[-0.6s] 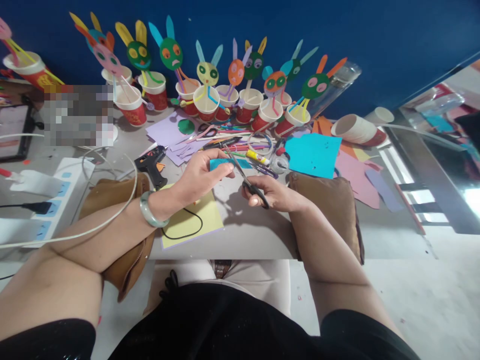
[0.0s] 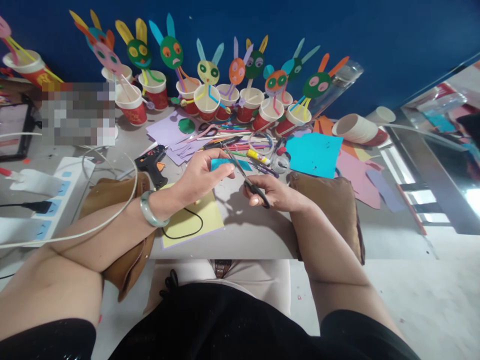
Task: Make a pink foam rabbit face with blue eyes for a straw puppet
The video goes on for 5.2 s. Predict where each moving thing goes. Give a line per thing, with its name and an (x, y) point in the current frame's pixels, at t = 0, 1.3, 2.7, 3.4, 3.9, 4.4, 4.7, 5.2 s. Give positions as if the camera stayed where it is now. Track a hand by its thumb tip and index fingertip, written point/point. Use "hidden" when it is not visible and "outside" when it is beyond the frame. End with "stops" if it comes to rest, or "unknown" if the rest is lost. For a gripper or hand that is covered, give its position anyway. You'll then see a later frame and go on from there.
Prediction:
black-handled scissors: (247, 180) (246, 179) (245, 177) (250, 172) (266, 160) (248, 175) (241, 177) (242, 177)
small blue foam piece: (220, 163) (220, 161) (222, 156) (234, 184) (245, 173) (231, 147) (232, 148) (234, 150)
left hand: (234, 166)/(231, 170) (233, 164)/(227, 172) (235, 163)/(228, 168) (235, 193)/(233, 194) (243, 186)/(232, 185) (236, 159)/(223, 164) (234, 161)/(221, 165) (237, 163)/(224, 168)
right hand: (248, 203)/(254, 197) (246, 202)/(253, 196) (244, 199)/(253, 194) (233, 185)/(246, 185) (244, 173)/(253, 175) (238, 196)/(239, 186) (235, 201)/(237, 193) (237, 199)/(238, 194)

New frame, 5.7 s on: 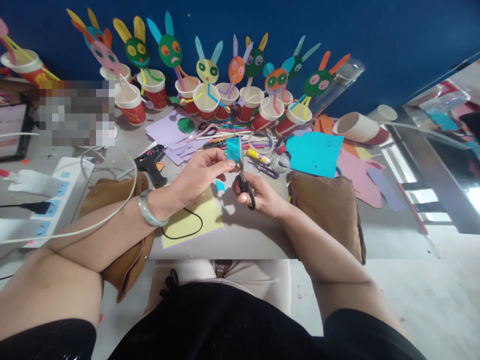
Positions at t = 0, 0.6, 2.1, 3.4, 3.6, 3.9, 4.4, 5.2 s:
black-handled scissors: (242, 176) (242, 175) (243, 176) (245, 176) (245, 176) (244, 176) (257, 165) (250, 166)
small blue foam piece: (233, 149) (232, 149) (232, 149) (233, 149) (232, 148) (232, 148) (249, 132) (246, 137)
left hand: (239, 163)/(224, 167) (238, 163)/(224, 167) (235, 162)/(221, 165) (232, 163)/(223, 166) (235, 162)/(227, 165) (236, 161)/(228, 164) (221, 106)/(227, 135) (252, 149)/(242, 155)
right hand: (236, 198)/(238, 193) (237, 199)/(241, 194) (238, 200)/(246, 196) (242, 202)/(250, 194) (242, 201)/(248, 194) (240, 199)/(247, 193) (253, 182)/(254, 180) (239, 181)/(248, 179)

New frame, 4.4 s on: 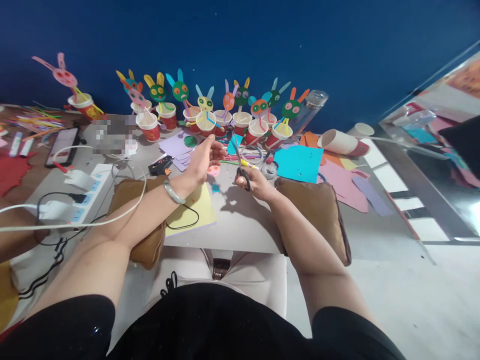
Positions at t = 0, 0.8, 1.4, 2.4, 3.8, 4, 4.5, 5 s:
small blue foam piece: (233, 144) (232, 147) (230, 148) (228, 150) (231, 155) stops
left hand: (213, 127)/(219, 147) (235, 156)/(230, 162) (233, 155)/(227, 162) (228, 158)/(224, 164) (229, 162)/(223, 166) stops
right hand: (235, 178)/(242, 182) (228, 180)/(238, 182) (224, 184)/(238, 184) (229, 187)/(234, 188) (231, 189)/(238, 188) stops

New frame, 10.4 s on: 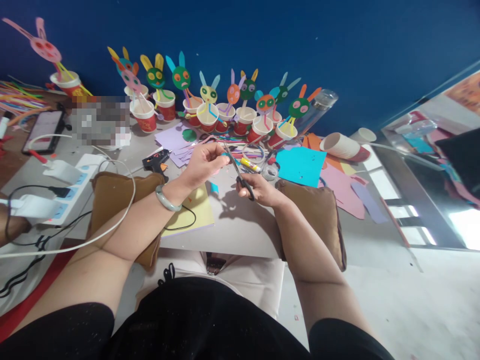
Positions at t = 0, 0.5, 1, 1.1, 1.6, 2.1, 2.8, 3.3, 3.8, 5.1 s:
black-handled scissors: (241, 177) (241, 177) (241, 177) (241, 177) (241, 178) (239, 178) (289, 204) (290, 222) (267, 185) (233, 180)
small blue foam piece: (227, 156) (225, 153) (225, 154) (225, 154) (224, 154) (225, 154) (233, 183) (231, 169) (227, 155) (220, 183)
left hand: (229, 160)/(222, 162) (227, 157)/(220, 160) (227, 158)/(221, 161) (227, 158)/(220, 161) (227, 159)/(218, 161) (228, 158)/(221, 159) (235, 188)/(230, 187) (235, 173)/(229, 173) (231, 157)/(227, 161) (215, 179)/(220, 179)
right hand: (236, 194)/(242, 191) (236, 192)/(243, 191) (237, 193)/(243, 191) (237, 193)/(243, 191) (237, 193)/(245, 191) (237, 190)/(245, 190) (280, 209)/(297, 213) (289, 233)/(298, 233) (256, 197)/(271, 194) (232, 187)/(240, 188)

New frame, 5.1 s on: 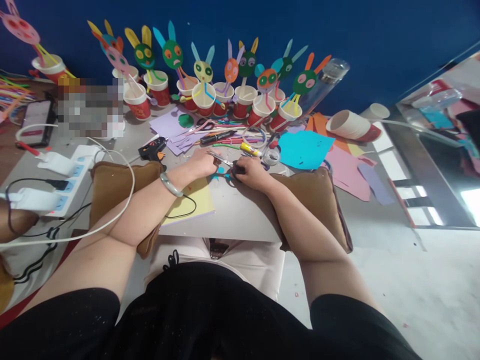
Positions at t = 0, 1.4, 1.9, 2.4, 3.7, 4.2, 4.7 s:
black-handled scissors: (233, 167) (272, 205) (264, 211) (260, 129) (250, 142) stops
small blue foam piece: (220, 170) (231, 153) (232, 152) (233, 146) (211, 139) (231, 150) (237, 151)
brown cushion: (311, 206) (306, 212) (290, 217) (286, 216) stops
left hand: (215, 167)/(220, 166) (231, 156)/(225, 159) (231, 156)/(225, 158) (232, 147)/(227, 153) (209, 142)/(204, 144) (233, 153)/(226, 156) (242, 154)/(231, 158)
right hand: (233, 174)/(241, 174) (278, 213)/(279, 207) (263, 221)/(271, 224) (238, 133)/(245, 144) (233, 151)/(243, 159) (232, 151)/(239, 157) (236, 150)/(244, 155)

